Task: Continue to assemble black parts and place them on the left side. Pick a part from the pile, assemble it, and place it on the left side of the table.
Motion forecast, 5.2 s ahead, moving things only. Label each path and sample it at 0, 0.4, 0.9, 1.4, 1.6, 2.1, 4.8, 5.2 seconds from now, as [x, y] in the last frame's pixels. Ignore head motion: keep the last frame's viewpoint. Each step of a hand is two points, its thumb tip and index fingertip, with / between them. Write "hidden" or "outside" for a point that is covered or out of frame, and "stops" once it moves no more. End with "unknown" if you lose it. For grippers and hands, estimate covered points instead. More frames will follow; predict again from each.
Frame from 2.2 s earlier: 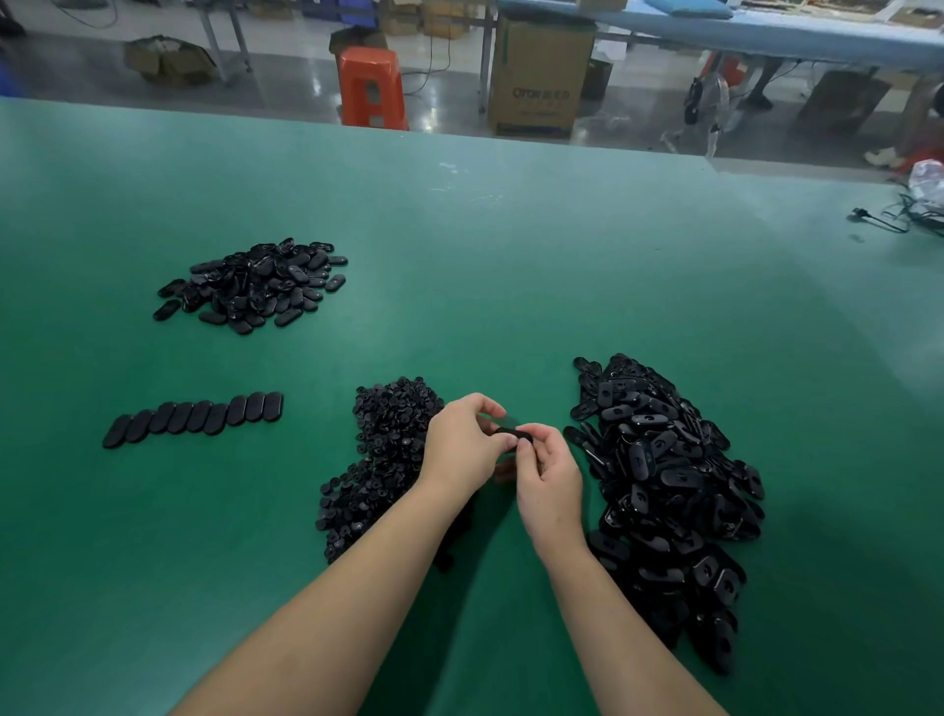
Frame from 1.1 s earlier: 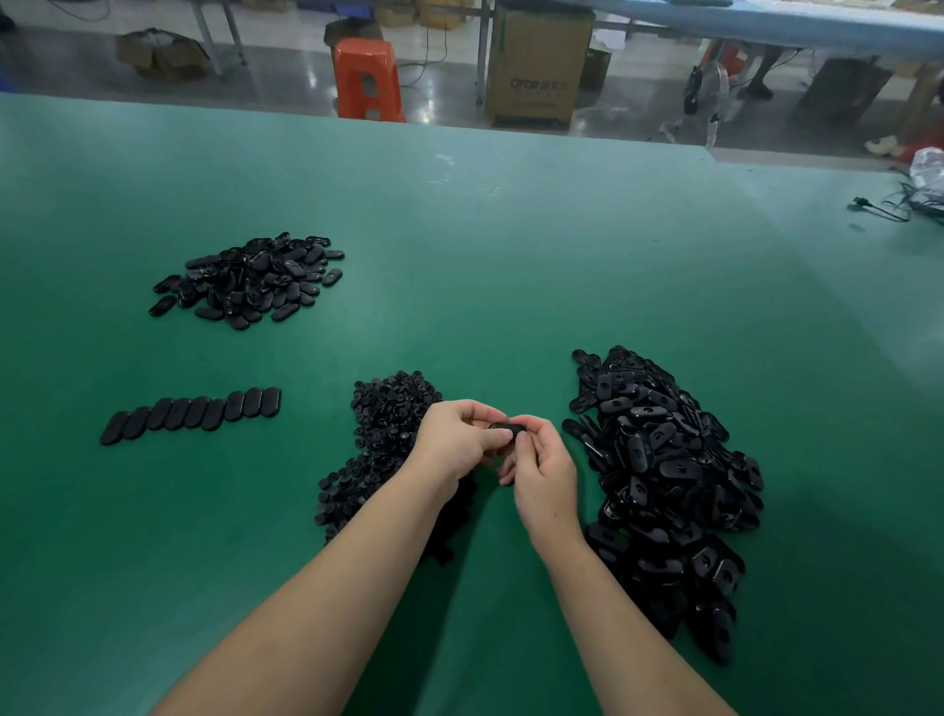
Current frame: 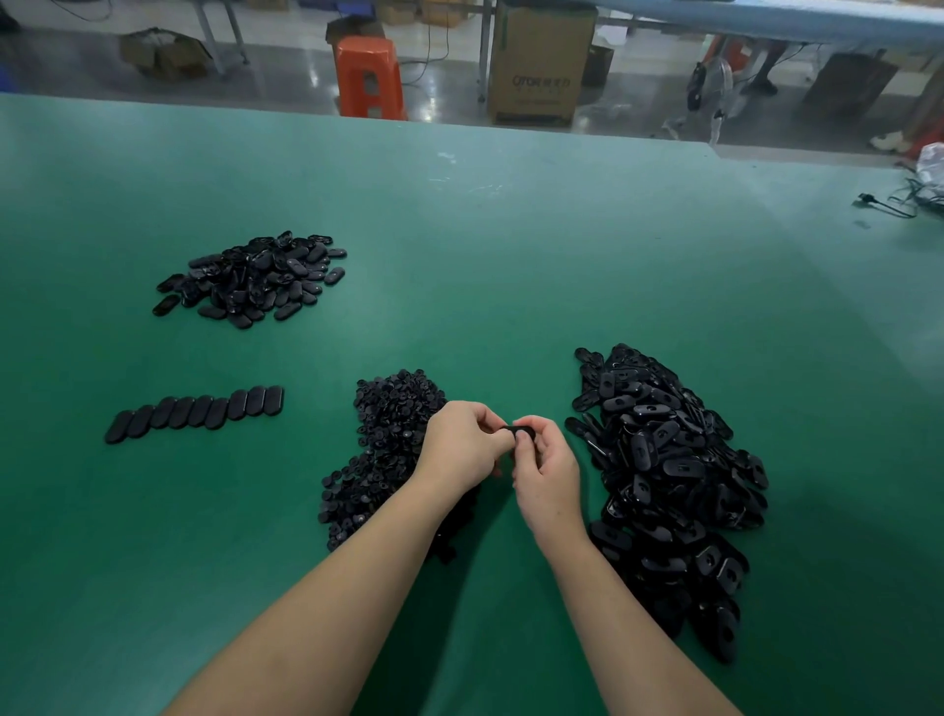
black oval plastic shell: [519, 431] [520, 433] [515, 434] [396, 404] [239, 432] [169, 443] [178, 442] [178, 442]
black oval plastic shell: hidden hidden hidden hidden hidden hidden [517, 413] [499, 442]
left hand: [506, 435]/[505, 439] [505, 436]/[507, 443] [513, 433]/[516, 421] [399, 410]/[394, 397] [250, 441]/[239, 433] [186, 441]/[168, 452] [499, 398]/[514, 404] [486, 429]/[502, 431]

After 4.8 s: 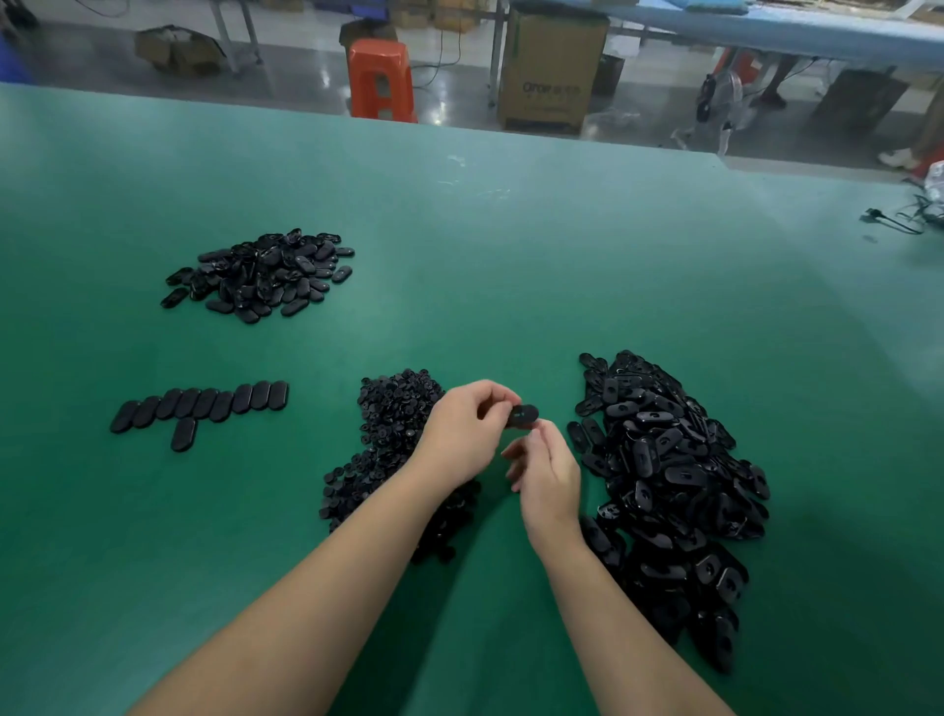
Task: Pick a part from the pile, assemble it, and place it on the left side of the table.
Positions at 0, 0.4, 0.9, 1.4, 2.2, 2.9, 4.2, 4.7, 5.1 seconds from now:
black oval plastic shell: [521, 416] [502, 444] [508, 433] [505, 434] [506, 434] [507, 433] [509, 431] stops
left hand: [503, 401]/[518, 406] [489, 431]/[505, 433] [363, 412]/[366, 413] [368, 433]/[355, 436] [364, 441]/[358, 458] [427, 409]/[442, 410] [493, 422]/[508, 419] [495, 428]/[504, 429] [501, 429]/[504, 419]

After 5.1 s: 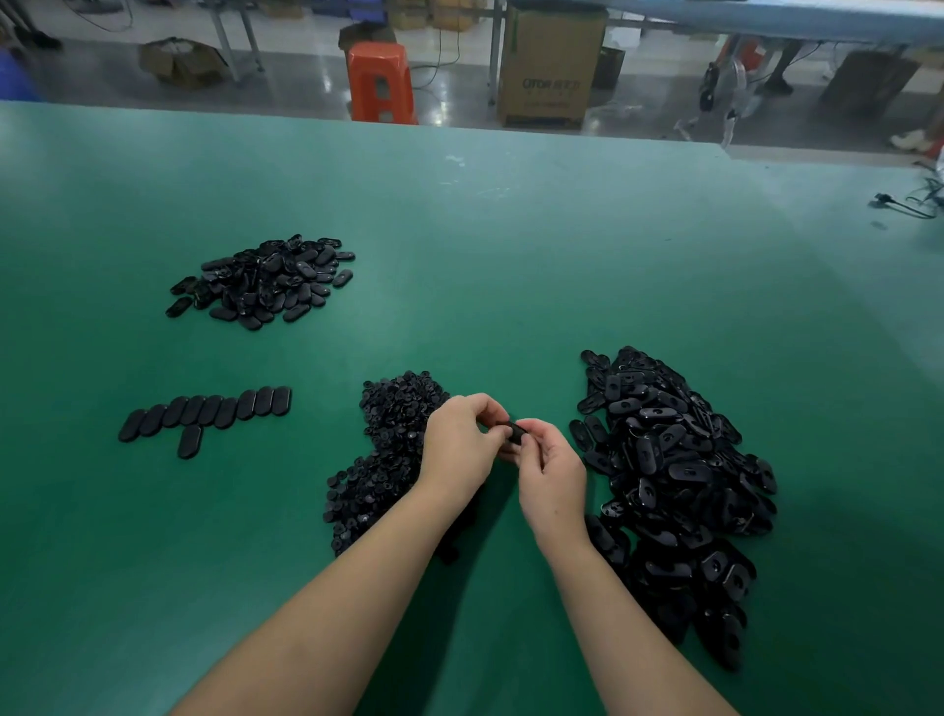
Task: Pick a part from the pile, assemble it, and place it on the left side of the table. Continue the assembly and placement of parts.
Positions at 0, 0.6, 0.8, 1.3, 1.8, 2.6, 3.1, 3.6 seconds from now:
black oval plastic shell: [516, 433] [518, 433] [517, 434] [516, 432] [520, 433] [432, 404] [241, 457] [206, 436]
left hand: [502, 429]/[505, 418] [502, 430]/[509, 427] [501, 431]/[507, 428] [507, 428]/[506, 427] [503, 422]/[509, 421] [428, 413]/[425, 391] [254, 465]/[231, 456] [216, 464]/[209, 461]

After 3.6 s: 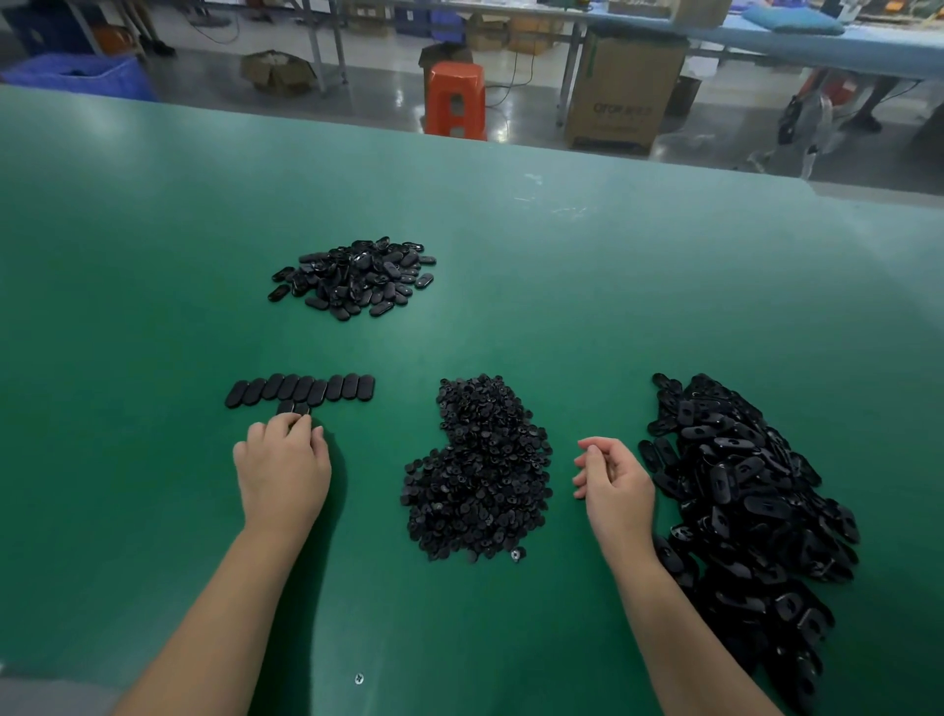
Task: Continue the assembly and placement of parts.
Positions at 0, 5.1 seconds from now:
left hand: [307, 438]/[300, 435] [555, 436]/[587, 432]

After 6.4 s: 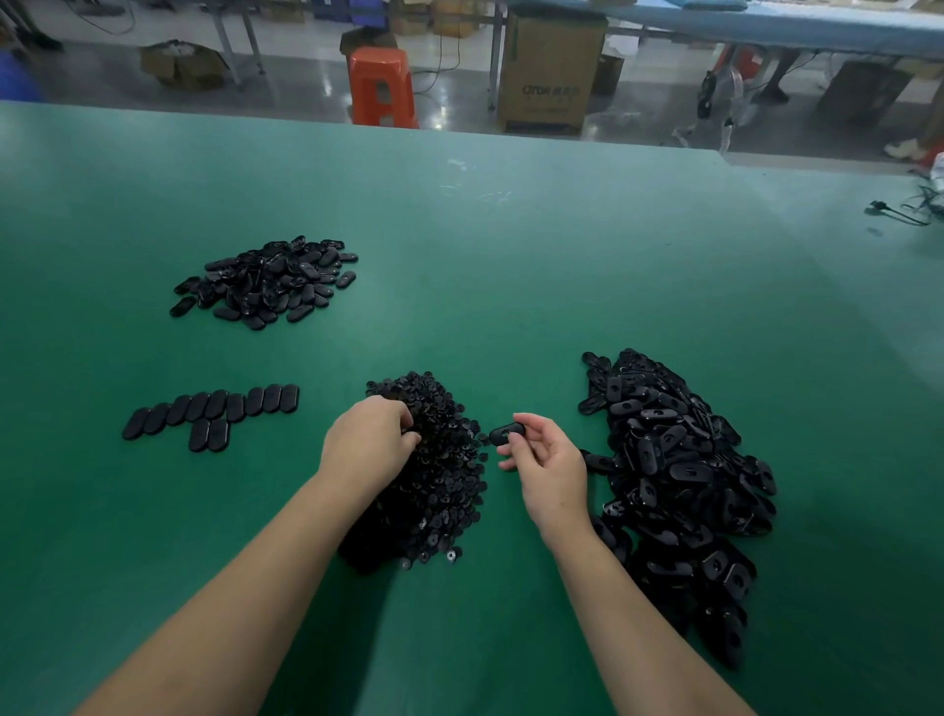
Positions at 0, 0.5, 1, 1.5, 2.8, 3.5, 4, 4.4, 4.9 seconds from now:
left hand: [416, 426]/[408, 421] [405, 431]/[403, 426] [400, 425]/[400, 432] [401, 437]/[390, 442] [475, 439]/[481, 425] [476, 435]/[494, 434] [493, 431]/[500, 431] [499, 435]/[505, 438] [500, 437]/[502, 439]
right hand: [515, 436]/[513, 421] [514, 437]/[512, 421] [515, 437]/[512, 421] [515, 436]/[512, 421] [534, 434]/[532, 431] [512, 451]/[501, 439] stops

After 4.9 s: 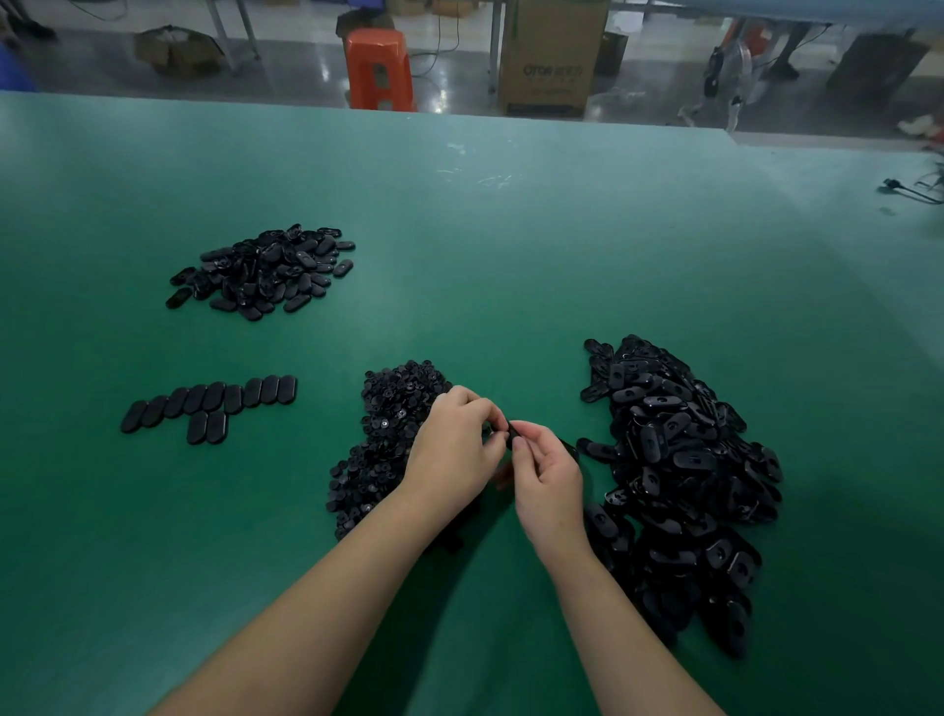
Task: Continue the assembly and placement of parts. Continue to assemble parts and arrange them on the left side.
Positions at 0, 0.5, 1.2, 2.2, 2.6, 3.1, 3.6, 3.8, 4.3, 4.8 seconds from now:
black oval plastic shell: [510, 435] [514, 436] [516, 435] [518, 436] [518, 445] [278, 414] [240, 426] stops
left hand: [500, 427]/[501, 428] [499, 420]/[504, 421] [508, 437]/[505, 434] [500, 431]/[506, 434] [511, 438]/[508, 427] [279, 423]/[263, 405] [244, 435]/[245, 452] [243, 429]/[239, 419] [346, 429]/[352, 428] [344, 430]/[352, 430]
right hand: [518, 441]/[503, 431] [517, 441]/[506, 431] [516, 444]/[512, 435] [516, 442]/[511, 434] [530, 439]/[525, 421] [518, 435]/[509, 425] [513, 436]/[504, 431] [512, 437]/[502, 432] [508, 446]/[497, 441] [546, 436]/[557, 430]

